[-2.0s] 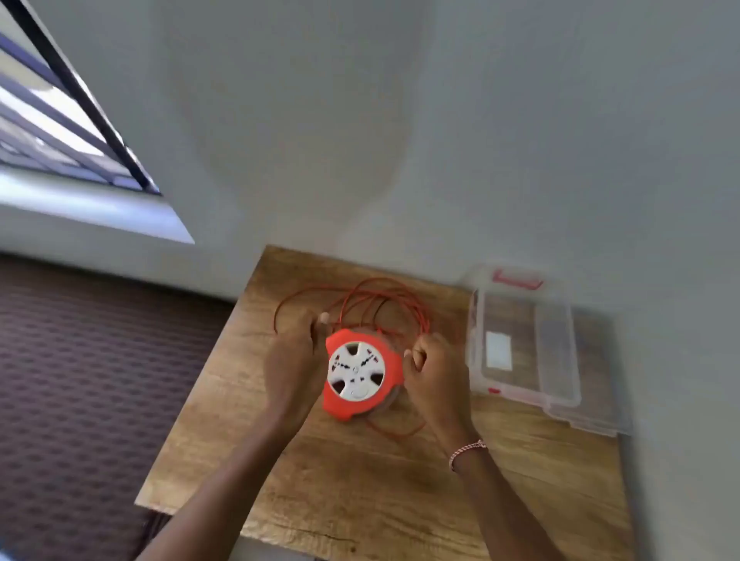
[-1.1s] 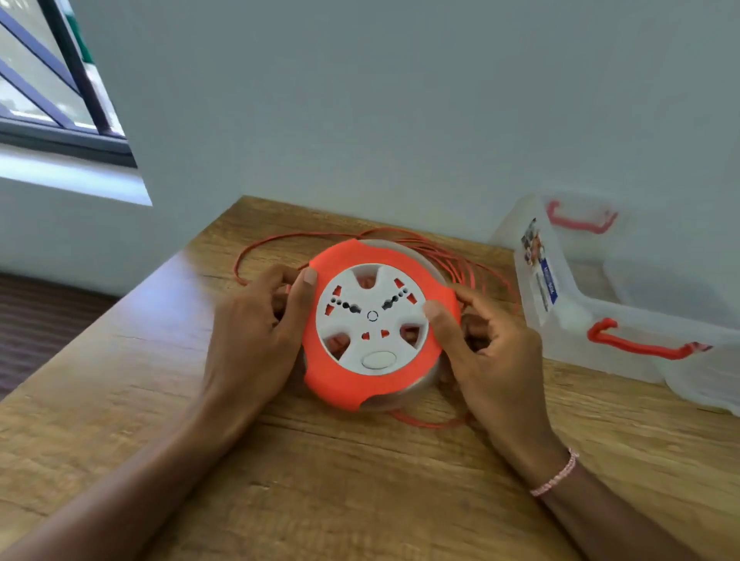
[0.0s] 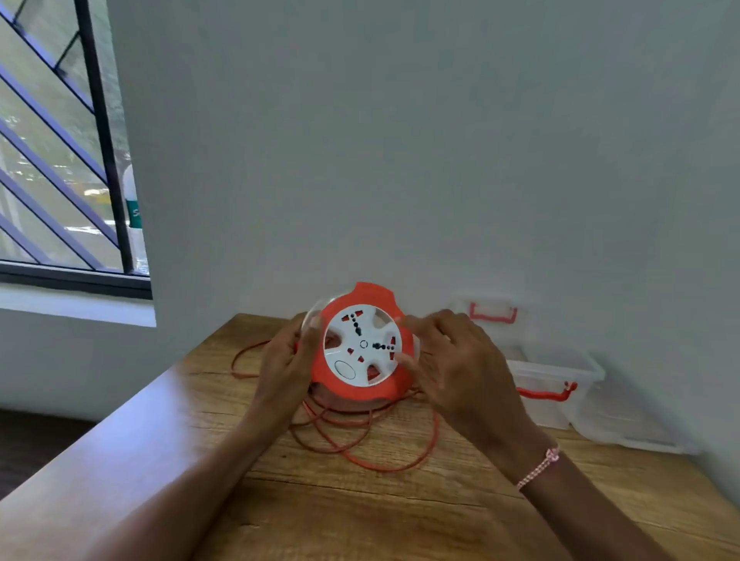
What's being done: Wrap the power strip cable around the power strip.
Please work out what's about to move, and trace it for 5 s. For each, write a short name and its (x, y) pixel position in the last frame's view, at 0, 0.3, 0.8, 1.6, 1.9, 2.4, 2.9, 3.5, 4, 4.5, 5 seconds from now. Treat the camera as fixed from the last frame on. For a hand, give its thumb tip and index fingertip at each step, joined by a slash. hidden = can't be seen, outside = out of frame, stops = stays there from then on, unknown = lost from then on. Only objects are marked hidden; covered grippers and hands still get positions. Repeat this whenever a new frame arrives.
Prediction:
left hand: (318, 313)/(337, 305) (312, 313)/(327, 303) (317, 313)/(331, 302) (309, 315)/(320, 307) (311, 317)/(319, 301) (325, 324)/(325, 303) (315, 318)/(321, 304) (320, 323)/(320, 306) (317, 321)/(323, 308) (323, 326)/(326, 312) (317, 321)/(321, 308)
right hand: (401, 354)/(406, 321) (366, 360)/(346, 318) (354, 363)/(351, 314) (367, 346)/(369, 302) (360, 363)/(336, 317) (346, 330)/(382, 322) (361, 366)/(348, 317) (360, 322)/(380, 324) (355, 369)/(352, 315) (339, 364)/(366, 319) (342, 344)/(367, 304)

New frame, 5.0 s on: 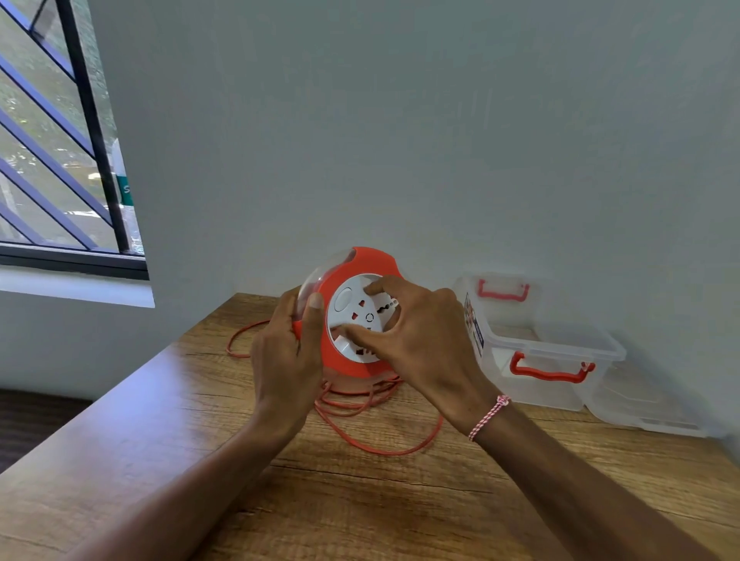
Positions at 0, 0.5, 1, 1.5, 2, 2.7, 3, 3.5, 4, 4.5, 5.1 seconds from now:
orange and white round power strip reel: (358, 316) (304, 276) (292, 269) (312, 290) (349, 311) (356, 316) (357, 324) (359, 328) (349, 297) (356, 310) (353, 305)
orange power cable with plug: (364, 407) (349, 384) (347, 379) (364, 380) (361, 398) stops
left hand: (312, 299)/(317, 285) (238, 270)/(261, 266) (221, 262)/(245, 261) (256, 270)/(277, 271) (295, 276)/(318, 284) (308, 283)/(327, 279) (319, 282)/(328, 272) (302, 276)/(329, 289) (303, 287)/(317, 285) (318, 291)/(324, 273) (309, 285)/(319, 271)
right hand: (339, 323)/(367, 280) (351, 355)/(353, 336) (375, 334)/(354, 340) (400, 309)/(394, 310) (382, 340)/(337, 302) (333, 335)/(359, 286) (337, 307)/(379, 299) (382, 291)/(385, 284) (378, 291)/(404, 274) (340, 330)/(360, 276) (360, 312)/(371, 273)

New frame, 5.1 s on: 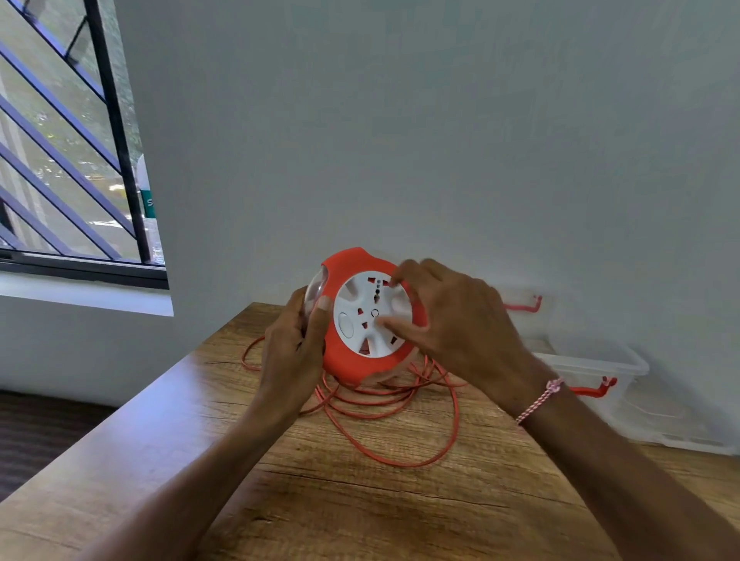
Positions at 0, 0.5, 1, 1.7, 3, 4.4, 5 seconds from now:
left hand: (326, 296)/(335, 283) (336, 306)/(335, 272) (321, 293)/(331, 276) (321, 291)/(323, 271) (333, 300)/(336, 281) (334, 304)/(332, 275) (327, 298)/(324, 265)
right hand: (375, 323)/(387, 285) (351, 322)/(387, 293) (369, 340)/(361, 289) (362, 330)/(367, 276) (368, 345)/(362, 289) (361, 306)/(397, 297) (376, 342)/(358, 284)

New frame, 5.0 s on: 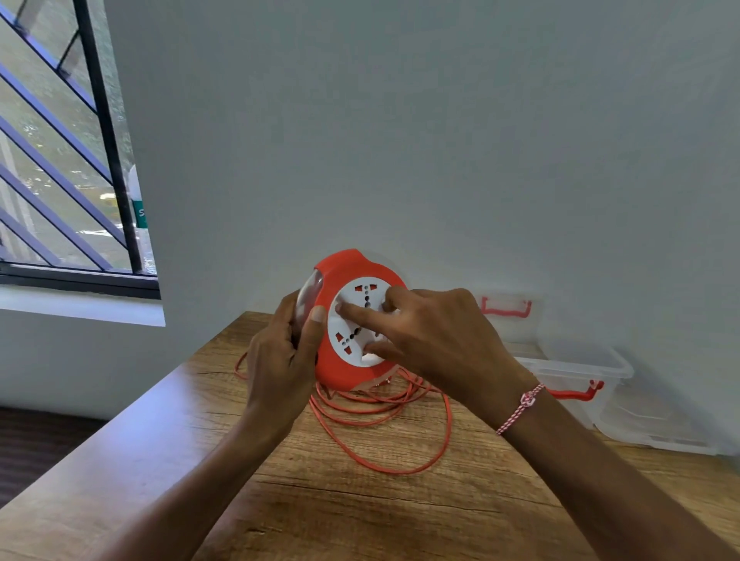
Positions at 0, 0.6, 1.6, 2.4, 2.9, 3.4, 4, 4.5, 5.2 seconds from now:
orange and white round power strip reel: (356, 320) (354, 319) (366, 334) (364, 335) (358, 328) (364, 338) (363, 337) (361, 341) (360, 327)
left hand: (318, 307)/(315, 275) (314, 307)/(316, 289) (324, 316)/(332, 300) (321, 313)/(331, 307) (317, 307)/(328, 308) (322, 313)/(339, 310) (324, 314)/(333, 304) (320, 310)/(334, 306) (317, 309)/(329, 301)
right hand: (367, 349)/(349, 293) (358, 340)/(379, 293) (346, 337)/(384, 301) (367, 361)/(354, 315) (362, 352)/(361, 300) (385, 360)/(345, 328) (349, 328)/(386, 310) (368, 366)/(345, 319) (379, 344)/(351, 301)

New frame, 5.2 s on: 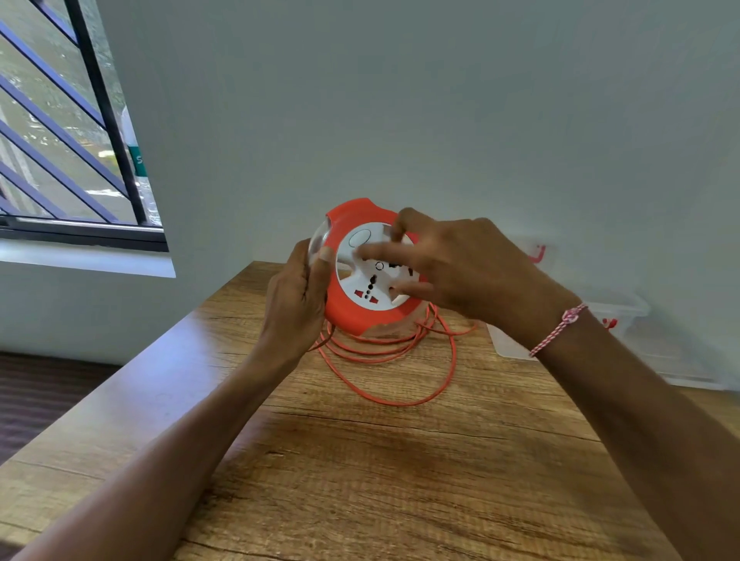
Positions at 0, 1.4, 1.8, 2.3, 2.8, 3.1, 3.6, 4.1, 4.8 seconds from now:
orange and white round power strip reel: (370, 267) (366, 262) (373, 259) (363, 257) (376, 261) (360, 249) (350, 250) (349, 252) (370, 271)
orange power cable with plug: (382, 353) (382, 353) (382, 353) (382, 353) (382, 353) (382, 353) (383, 355) (390, 385) (395, 393)
left hand: (325, 248)/(337, 241) (318, 244)/(327, 233) (325, 244)/(329, 221) (314, 239)/(322, 230) (329, 244)/(331, 228) (309, 240)/(319, 230) (303, 240)/(310, 235) (302, 239)/(311, 240) (325, 246)/(333, 247)
right hand: (389, 284)/(360, 240) (380, 286)/(334, 242) (352, 260)/(394, 232) (388, 282)/(350, 240) (353, 268)/(388, 230) (380, 225)/(403, 218) (418, 343)/(400, 311) (436, 380)/(407, 368) (382, 288)/(358, 251)

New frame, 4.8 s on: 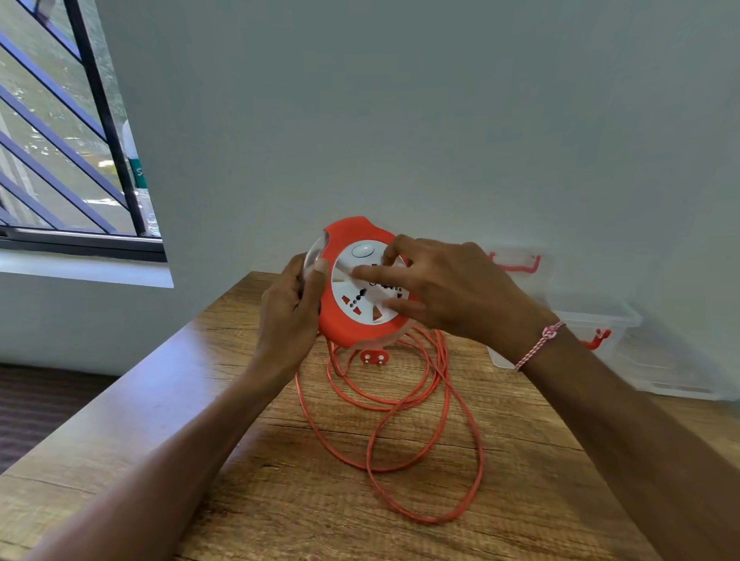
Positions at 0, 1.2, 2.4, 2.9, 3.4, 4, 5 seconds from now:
left hand: (321, 258)/(330, 259) (320, 257)/(328, 246) (332, 264)/(336, 248) (322, 258)/(328, 248) (331, 260)/(338, 243) stops
right hand: (378, 299)/(354, 263) (372, 302)/(354, 258) (356, 275)/(392, 261) (379, 299)/(351, 262) (357, 264)/(395, 257) (364, 303)/(364, 252) (350, 278)/(384, 244)

